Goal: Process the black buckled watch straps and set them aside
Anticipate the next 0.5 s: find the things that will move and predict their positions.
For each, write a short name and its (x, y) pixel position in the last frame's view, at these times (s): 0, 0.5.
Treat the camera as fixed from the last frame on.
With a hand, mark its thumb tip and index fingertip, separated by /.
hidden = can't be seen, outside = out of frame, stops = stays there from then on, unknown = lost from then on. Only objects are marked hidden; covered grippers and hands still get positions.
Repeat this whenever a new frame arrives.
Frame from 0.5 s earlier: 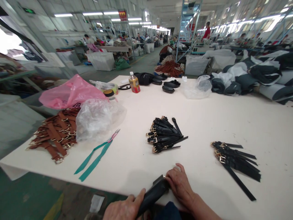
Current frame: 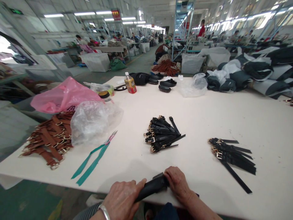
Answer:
black watch strap with gold buckle: (168, 180) (174, 184)
right hand: (167, 173)/(166, 176) (174, 186)/(171, 180)

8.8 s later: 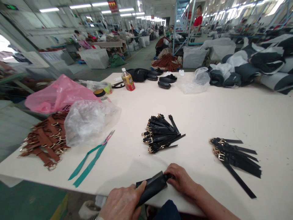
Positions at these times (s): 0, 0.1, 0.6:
black hose nozzle tool: (152, 188) (147, 191) (153, 189)

